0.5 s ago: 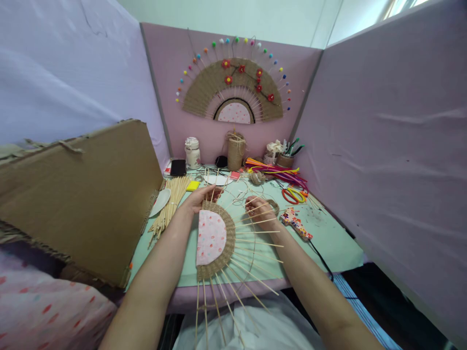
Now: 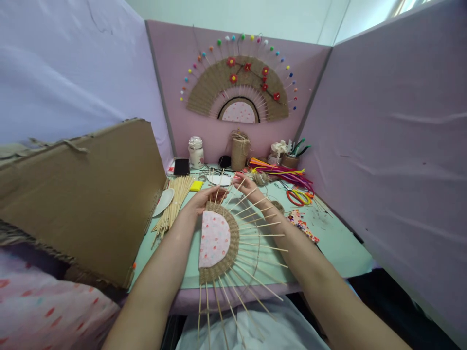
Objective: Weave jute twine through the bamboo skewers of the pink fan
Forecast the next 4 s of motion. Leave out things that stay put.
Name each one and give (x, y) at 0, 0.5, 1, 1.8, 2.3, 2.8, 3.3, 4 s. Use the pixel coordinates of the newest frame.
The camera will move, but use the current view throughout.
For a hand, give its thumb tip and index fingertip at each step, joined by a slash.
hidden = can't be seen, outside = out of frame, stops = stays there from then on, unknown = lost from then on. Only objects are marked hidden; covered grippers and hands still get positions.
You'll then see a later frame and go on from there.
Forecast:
jute twine strand: (236, 182) (246, 175) (240, 172) (252, 195) (252, 196) (251, 196) (251, 196) (247, 197)
right hand: (235, 184)/(234, 176) (248, 174)/(249, 174) (241, 171)/(241, 169) (255, 182)/(253, 195) (258, 182)/(255, 197) (257, 182)/(254, 196) (258, 183)/(254, 196) (255, 186)/(248, 198)

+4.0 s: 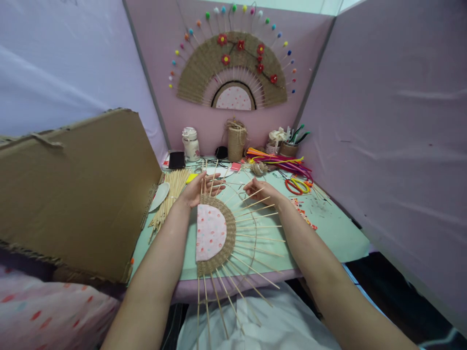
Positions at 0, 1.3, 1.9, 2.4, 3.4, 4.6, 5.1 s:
jute twine strand: (244, 189) (247, 203) (249, 203) (248, 201) (238, 194) stops
floral patterned glue gun: (300, 211) hidden (297, 211) (316, 189) (248, 186) stops
left hand: (209, 173)/(221, 175) (213, 182)/(225, 182) (216, 181)/(226, 178) (219, 183)/(227, 180) stops
right hand: (251, 176)/(245, 189) (274, 171)/(271, 171) (293, 218)/(301, 209) (312, 193)/(312, 202) (249, 189)/(249, 199) stops

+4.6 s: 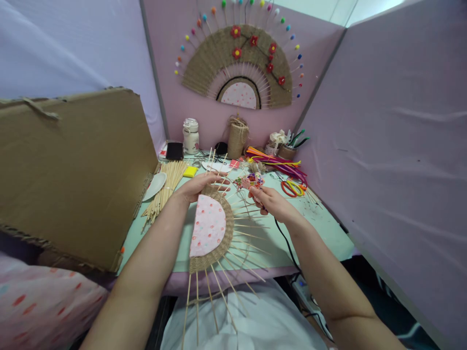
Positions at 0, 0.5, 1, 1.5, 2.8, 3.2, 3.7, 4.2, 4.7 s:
jute twine strand: (237, 191) (237, 190) (237, 190) (237, 190) (238, 190) (242, 192) (246, 193) (241, 179) (241, 182)
floral patterned glue gun: (250, 183) (250, 182) (250, 182) (250, 182) (251, 183) (291, 186) (291, 204) stops
right hand: (249, 187)/(251, 198) (249, 186)/(251, 197) (249, 186)/(251, 197) (249, 187)/(252, 198) (250, 189)/(250, 198) (286, 187)/(289, 190) (292, 182)/(293, 174) (244, 180)/(241, 179) (244, 182)/(240, 183)

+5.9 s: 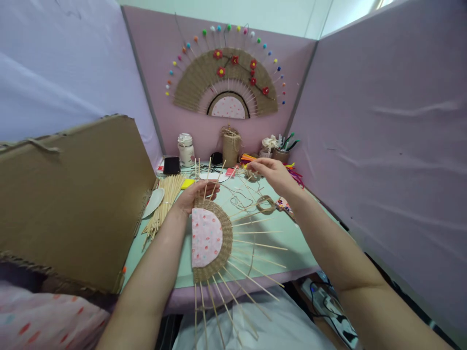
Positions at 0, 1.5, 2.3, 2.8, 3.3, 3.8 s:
jute twine strand: (244, 168) (228, 185) (231, 186) (231, 186) (224, 183) (234, 190)
left hand: (209, 182)/(215, 181) (210, 178)/(212, 177) (230, 188)/(225, 188) (231, 188)/(227, 189) (213, 171)/(211, 169) (214, 197)/(223, 197)
right hand: (251, 163)/(248, 167) (229, 181)/(229, 182) (233, 179)/(232, 181) (234, 180)/(233, 182) (235, 181)/(233, 183) (238, 182)/(236, 184)

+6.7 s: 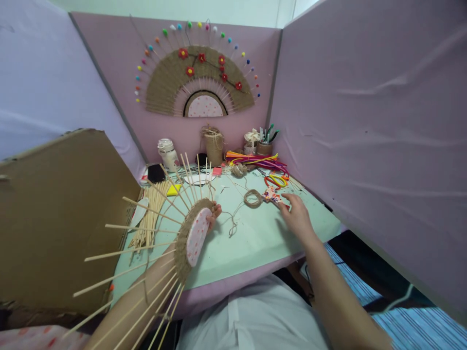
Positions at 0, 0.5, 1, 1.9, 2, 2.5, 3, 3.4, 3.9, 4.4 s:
pink fan with bamboo skewers: (188, 234) (192, 237) (204, 230) (210, 230) (210, 230) (209, 228) (208, 226) (208, 225) (205, 219) (206, 216)
jute twine strand: (233, 220) (232, 198) (240, 195) (250, 187) (247, 193) (234, 211) (250, 200) (245, 203) (234, 196) (236, 190)
left hand: (209, 207)/(213, 202) (208, 198)/(214, 202) (196, 194)/(196, 198) (196, 195)/(193, 197) (196, 195)/(193, 197) (193, 194)/(190, 196) (190, 192)/(186, 195) (189, 192)/(185, 195) (181, 190)/(179, 193) (178, 190)/(175, 193)
right hand: (279, 202)/(279, 195) (232, 199)/(231, 188) (240, 195)/(239, 195) (250, 185)/(250, 187) (247, 192)/(247, 193) (232, 214)/(233, 213) (250, 200)/(248, 200) (245, 202)/(244, 205) (234, 195)/(233, 197) (236, 189)/(236, 190)

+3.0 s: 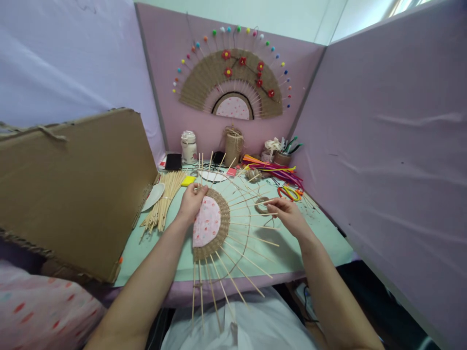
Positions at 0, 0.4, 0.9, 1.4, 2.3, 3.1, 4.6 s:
pink fan with bamboo skewers: (220, 222) (220, 221) (218, 214) (219, 212) (221, 213) (221, 213) (220, 209)
jute twine strand: (265, 205) (260, 207) (248, 198) (252, 193) (259, 173) (259, 173) (247, 194)
left hand: (208, 185)/(203, 188) (208, 185)/(203, 187) (201, 182)/(196, 184) (199, 181)/(194, 183) (200, 182)/(194, 184) (201, 182)/(195, 184) (195, 181)/(189, 184)
right hand: (267, 205)/(264, 205) (261, 206)/(259, 209) (251, 197)/(248, 199) (254, 192)/(252, 193) (262, 173)/(259, 173) (261, 173)/(259, 175) (247, 196)/(246, 195)

